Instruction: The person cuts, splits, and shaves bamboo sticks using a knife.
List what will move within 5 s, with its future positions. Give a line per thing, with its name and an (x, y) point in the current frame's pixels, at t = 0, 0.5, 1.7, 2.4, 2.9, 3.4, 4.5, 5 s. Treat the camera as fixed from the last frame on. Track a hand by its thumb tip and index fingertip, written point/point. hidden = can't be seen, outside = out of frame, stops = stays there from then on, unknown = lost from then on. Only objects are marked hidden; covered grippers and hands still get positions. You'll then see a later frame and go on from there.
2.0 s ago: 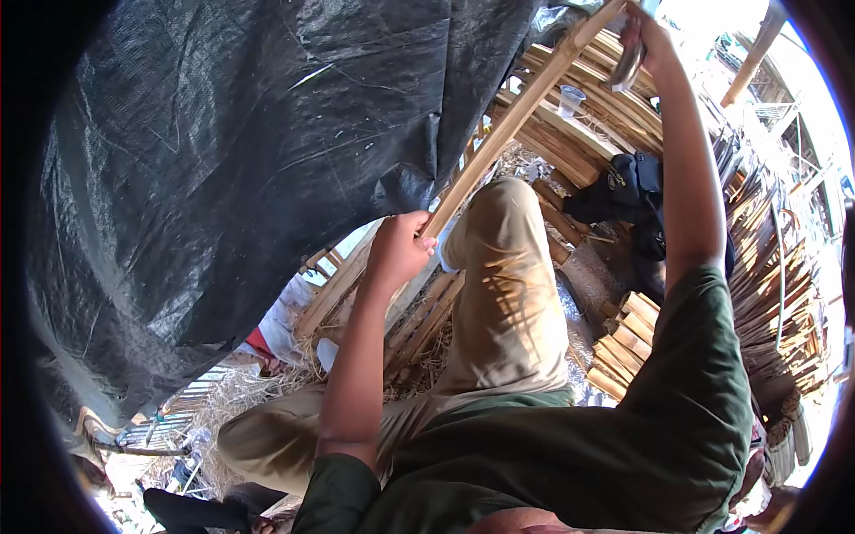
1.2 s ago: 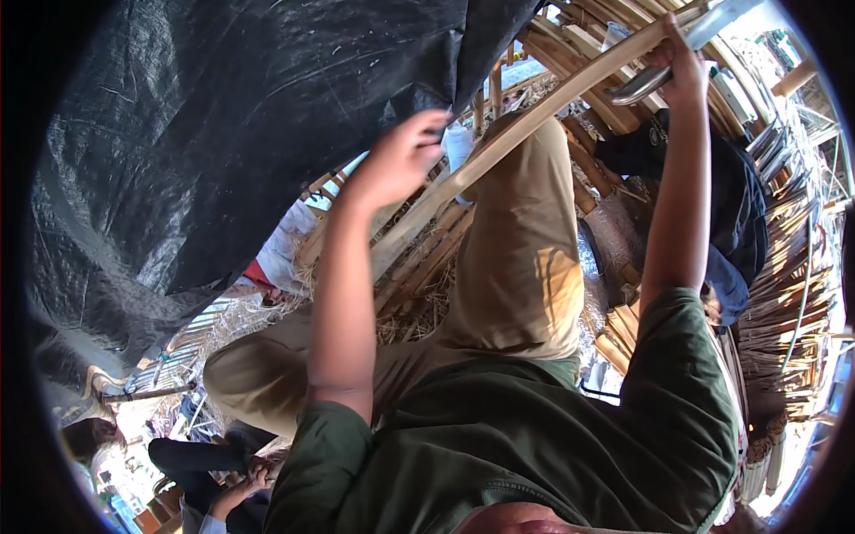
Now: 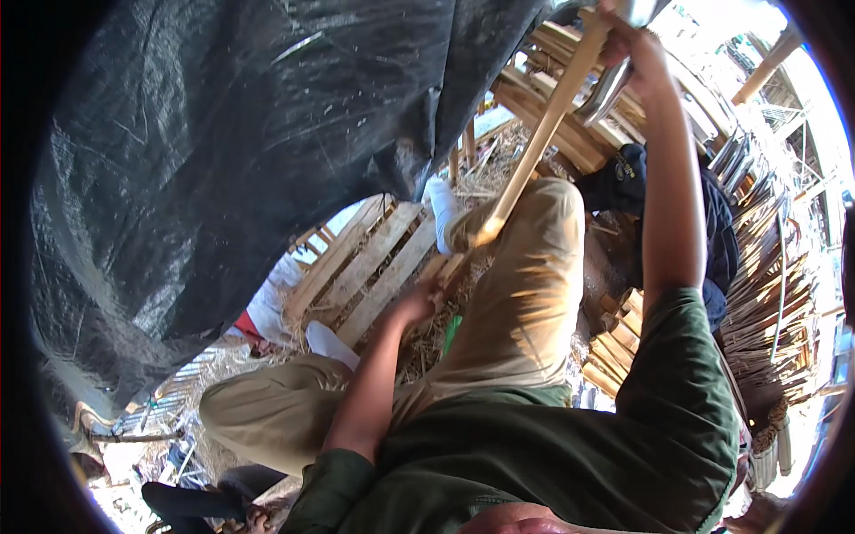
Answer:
long split bamboo strip: (500, 214) (457, 172) (402, 207) (424, 191) (434, 144) (428, 153) (439, 165) (436, 163)
machete with curved handle: (636, 16) (499, 91) (418, 199) (466, 135) (561, 120) (501, 114) (446, 163) (443, 148)
left hand: (430, 303)/(443, 281) (394, 240)/(408, 222) (391, 216)/(382, 183) (430, 245)/(433, 240) (443, 204)/(444, 196) (434, 214)/(434, 225) (441, 214)/(430, 236) (441, 224)/(433, 234)
right hand: (606, 10)/(604, 29) (456, 137)/(468, 157) (398, 253)/(414, 266) (507, 181)/(514, 199) (556, 169)/(544, 182) (505, 199)/(511, 208) (491, 207)/(512, 215) (485, 207)/(504, 214)

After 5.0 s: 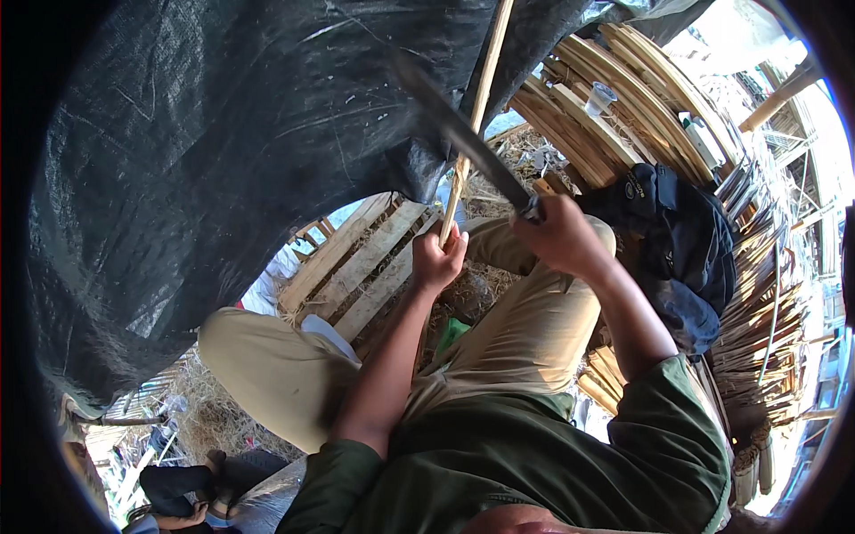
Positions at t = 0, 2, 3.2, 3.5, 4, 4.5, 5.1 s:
machete with curved handle: (481, 155) (487, 164) (490, 170) (520, 111) (487, 173) (487, 164) (488, 165)
left hand: (462, 229)/(453, 238) (452, 248)/(445, 264) (455, 251)/(449, 267) (450, 254)/(445, 268) (452, 251)/(447, 262) stops
right hand: (520, 221)/(535, 228) (533, 212)/(546, 214) (531, 213)/(544, 215) (543, 191)/(555, 198) (509, 228)/(525, 235) (517, 203)/(544, 199) (525, 221)/(533, 197)

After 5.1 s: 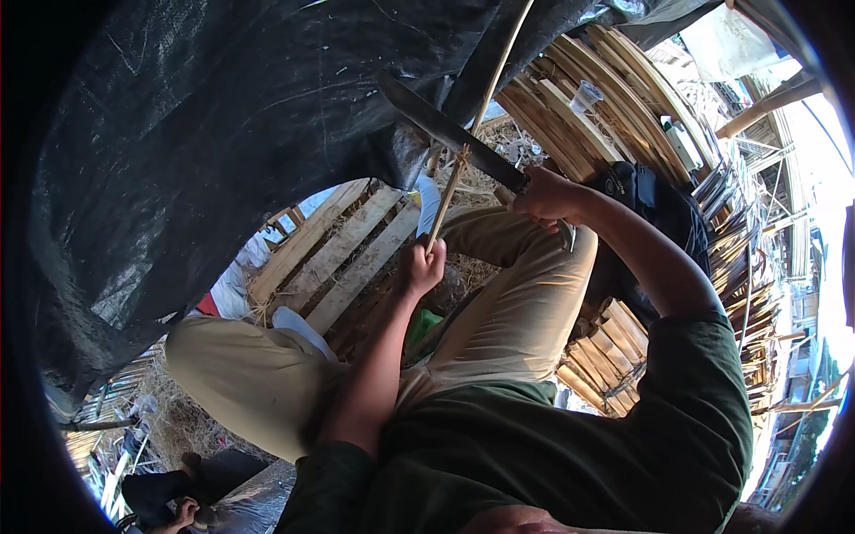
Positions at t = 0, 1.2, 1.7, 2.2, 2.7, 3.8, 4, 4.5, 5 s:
long split bamboo strip: (462, 156) (469, 155) (469, 155) (469, 155) (476, 179) (514, 170) (515, 179) (503, 188) (489, 188)
machete with curved handle: (478, 154) (455, 150) (461, 146) (447, 155) (464, 145) (481, 170) (514, 158) (512, 172) (488, 161)
left hand: (440, 242)/(433, 247) (484, 154)/(505, 164) (506, 156)/(508, 177) (477, 175)/(494, 176) (444, 198)/(426, 177) (484, 200)/(490, 197) (482, 206)/(496, 219) (494, 215)/(494, 223) (471, 206)/(471, 216)
right hand: (514, 210)/(520, 187) (496, 218)/(504, 208) (501, 220)/(511, 213) (504, 207)/(510, 201) (479, 219)/(491, 228) (503, 222)/(513, 222) (516, 217)/(523, 221) (540, 223)/(551, 219) (485, 223)/(520, 197)

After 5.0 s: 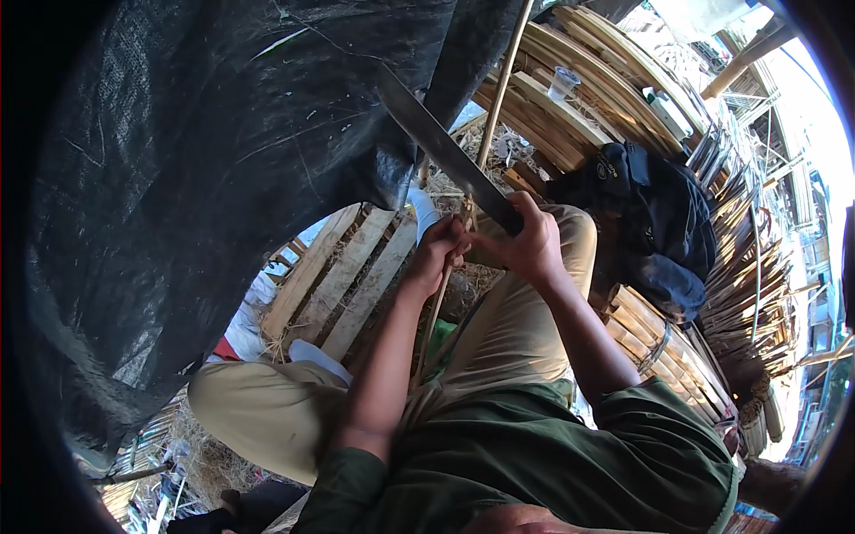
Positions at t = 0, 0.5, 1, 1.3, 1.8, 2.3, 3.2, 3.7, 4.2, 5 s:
long split bamboo strip: (468, 208) (469, 208) (473, 207) (471, 209) (467, 208) (452, 209) (453, 209) (459, 180) (441, 196) (458, 201)
machete with curved handle: (468, 174) (459, 166) (462, 156) (458, 157) (455, 154) (453, 169) (445, 168) (380, 146) (464, 146) (445, 158)
left hand: (459, 220)/(461, 230) (456, 222)/(466, 232) (459, 220)/(472, 234) (456, 220)/(469, 232) (453, 218)/(465, 230) (439, 217)/(452, 238) (439, 216)/(453, 232) (457, 220)/(451, 204) (446, 211)/(446, 220) (454, 220)/(449, 228)
right hand: (474, 236)/(506, 203) (481, 216)/(507, 214) (479, 200)/(502, 217) (478, 194)/(490, 220) (479, 187)/(487, 222) (481, 195)/(479, 240) (462, 185)/(467, 233) (391, 184)/(425, 207) (489, 168)/(490, 195) (463, 184)/(488, 215)

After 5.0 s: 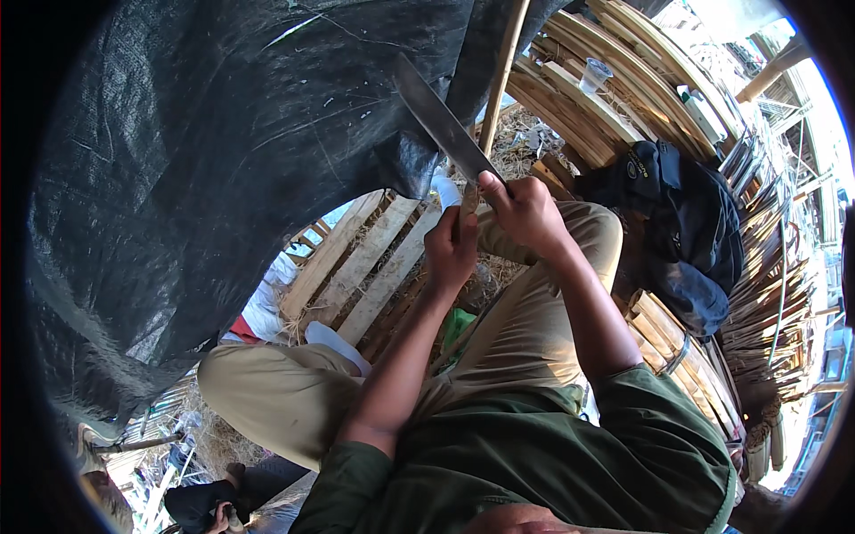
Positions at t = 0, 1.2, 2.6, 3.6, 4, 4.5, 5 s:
long split bamboo strip: (470, 198) (470, 201) (461, 199) (438, 200) (445, 199) stops
machete with curved handle: (464, 150) (468, 163) (470, 165) (442, 64) (449, 54) (418, 142) (461, 34)
left hand: (472, 214)/(468, 221) (469, 219)/(467, 226) (457, 215)/(460, 216) (436, 221)/(437, 230) (442, 224)/(444, 229) (439, 224)/(440, 232) (440, 227)/(441, 235)
right hand: (481, 178)/(507, 210) (486, 176)/(507, 227) (470, 189)/(486, 231) (493, 81)/(513, 83) (486, 88)/(506, 88) (469, 125)/(489, 122) (487, 80)/(509, 82)

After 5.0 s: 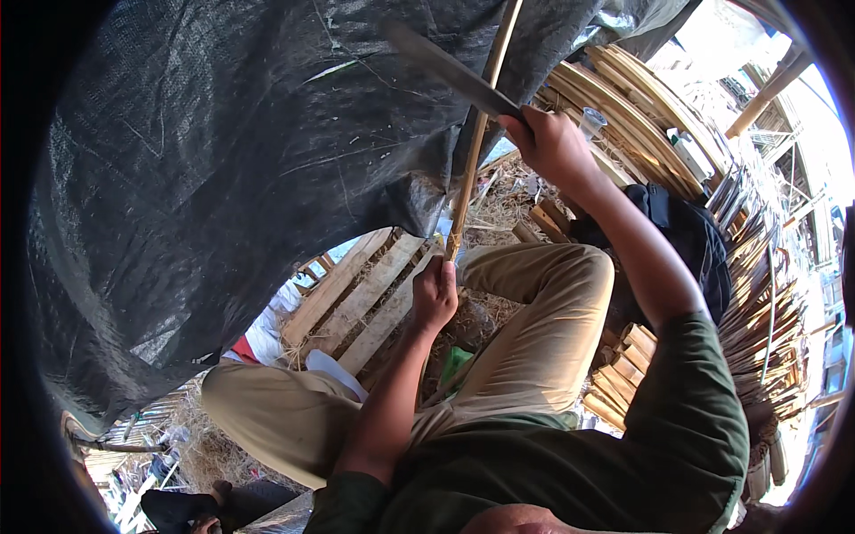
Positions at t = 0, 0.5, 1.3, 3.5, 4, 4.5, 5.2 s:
long split bamboo strip: (454, 240) (523, 250) (551, 261) (136, 378) (172, 231) (355, 423) (667, 155)
machete with curved handle: (477, 91) (560, 111) (624, 126) (349, 391) (424, 260) (485, 190) hidden
left hand: (449, 263)/(449, 272) (523, 280)/(511, 282) (530, 300)/(521, 295) unknown
right hand: (497, 133)/(515, 135) (560, 154)/(562, 167) (600, 177)/(607, 184) (391, 430)/(404, 416) (430, 322)/(438, 303) (474, 215)/(487, 225) unknown

